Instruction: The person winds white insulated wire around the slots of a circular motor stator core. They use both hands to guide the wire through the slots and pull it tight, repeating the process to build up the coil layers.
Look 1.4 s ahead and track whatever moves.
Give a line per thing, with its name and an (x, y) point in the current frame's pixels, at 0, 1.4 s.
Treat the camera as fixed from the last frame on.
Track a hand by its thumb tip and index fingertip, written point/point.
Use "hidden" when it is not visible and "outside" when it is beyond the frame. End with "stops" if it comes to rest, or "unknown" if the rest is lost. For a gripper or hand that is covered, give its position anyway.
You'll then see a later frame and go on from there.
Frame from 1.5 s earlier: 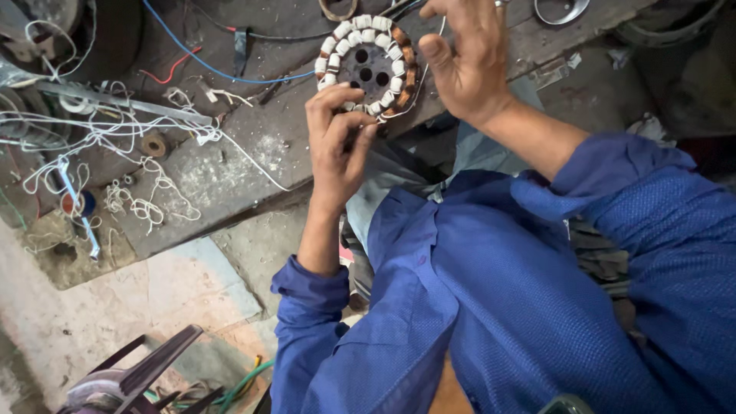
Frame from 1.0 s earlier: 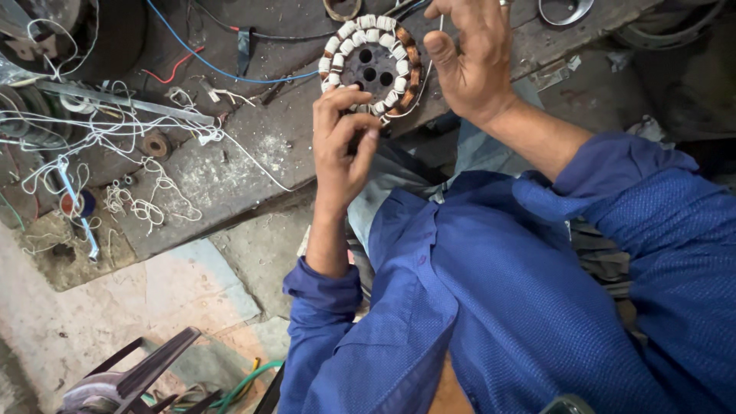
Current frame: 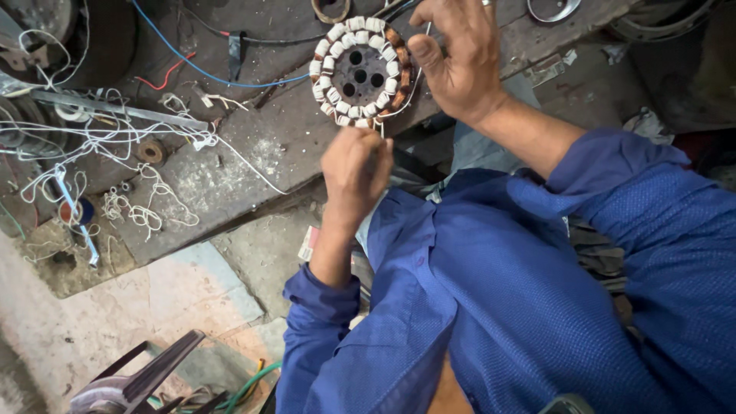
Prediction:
white insulated winding wire: (412, 94) (379, 137)
left hand: (395, 139)/(384, 135) (411, 177)/(389, 150)
right hand: (420, 45)/(424, 22) (392, 50)/(417, 42)

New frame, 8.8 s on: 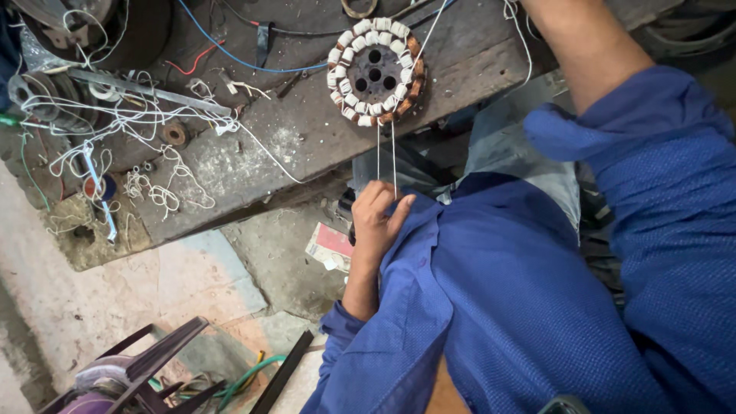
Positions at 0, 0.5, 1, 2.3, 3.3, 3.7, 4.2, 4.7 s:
white insulated winding wire: (393, 155) (402, 151) (425, 172) (404, 135) (395, 137) (401, 133) (398, 128) (413, 154)
left hand: (413, 197)/(397, 199) (438, 208)/(426, 185) (462, 268)/(457, 225) (387, 135)/(356, 95) (344, 128)/(335, 139) (400, 147)/(387, 143) (395, 137)/(390, 136) (424, 194)/(421, 189)

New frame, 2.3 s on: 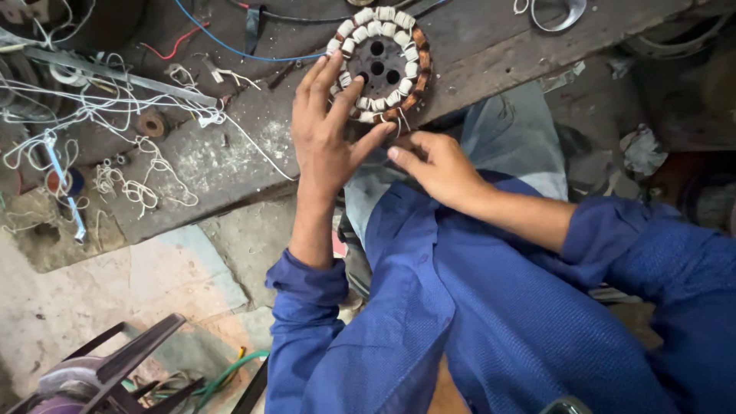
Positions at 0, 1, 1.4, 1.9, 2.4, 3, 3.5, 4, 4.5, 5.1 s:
white insulated winding wire: (403, 123) (398, 125) (404, 121) (402, 116) (412, 142) (364, 148) (394, 123) (389, 117) (396, 112) (398, 119)
left hand: (388, 122)/(358, 78) (344, 114)/(334, 126) (403, 136)/(390, 131) (398, 126)/(394, 124) (422, 185)/(419, 179) (327, 207)/(319, 203) (396, 132)/(385, 127) (393, 123)/(385, 124) (401, 119)/(395, 107) (390, 112)/(383, 109)
right hand: (393, 152)/(395, 151) (429, 65)/(468, 80) (439, 5)/(473, 33) (427, 19)/(451, 34) (419, 24)/(453, 39) (420, 25)/(451, 38) (405, 100)/(448, 74) (413, 118)/(403, 111) (416, 100)/(410, 87) (409, 96)/(413, 82)

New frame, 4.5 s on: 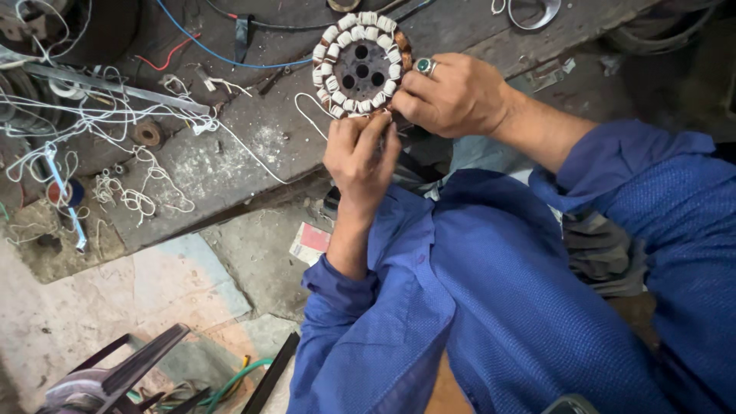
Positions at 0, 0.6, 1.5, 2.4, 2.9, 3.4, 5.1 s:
white insulated winding wire: (385, 120) (388, 126) (382, 127) (382, 128) (381, 130) (374, 132) hidden
left hand: (390, 126)/(384, 114) (380, 120)/(373, 117) (365, 113)/(361, 97) (364, 106)/(362, 94) (377, 135)/(364, 134) (360, 124)/(354, 116) unknown
right hand: (404, 108)/(397, 95) (398, 103)/(400, 91) (391, 109)/(401, 84) (391, 110)/(403, 83) (397, 98)/(402, 80) (399, 99)/(403, 77) (393, 111)/(408, 77)

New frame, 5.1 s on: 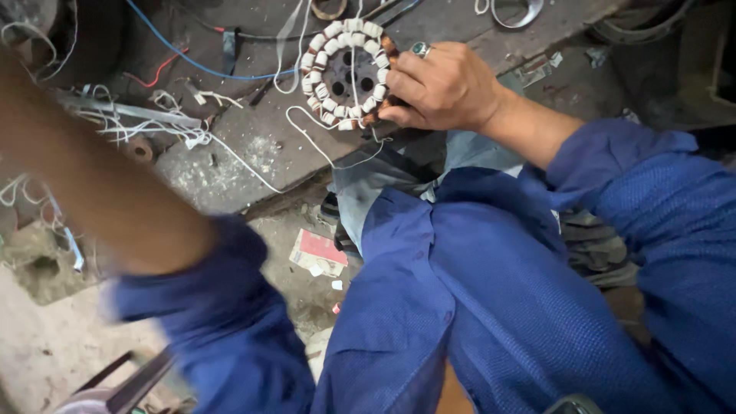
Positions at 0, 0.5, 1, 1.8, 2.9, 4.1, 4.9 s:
white insulated winding wire: hidden (350, 77) (389, 138) (365, 141) (334, 176) (361, 131) hidden
right hand: (380, 113)/(392, 79) (377, 106)/(390, 72) (371, 113)/(385, 83) (374, 113)/(387, 84) (376, 109)/(390, 78) (390, 79)/(383, 62) (384, 84)/(377, 65)

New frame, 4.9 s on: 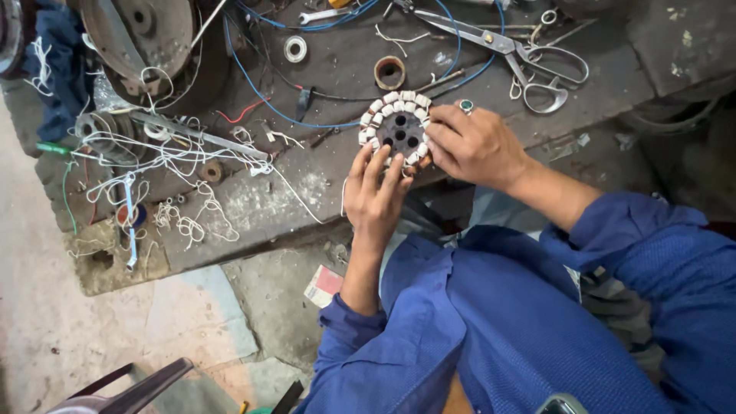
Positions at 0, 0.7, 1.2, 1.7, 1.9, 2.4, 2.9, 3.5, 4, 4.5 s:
left hand: (409, 173)/(401, 155) (414, 175)/(402, 156) (416, 175)/(401, 155) (416, 175)/(402, 155) (414, 175)/(401, 155) (413, 175)/(399, 155) (415, 173)/(401, 153) (415, 172)/(403, 153) (410, 178)/(395, 172) (416, 183)/(404, 181)

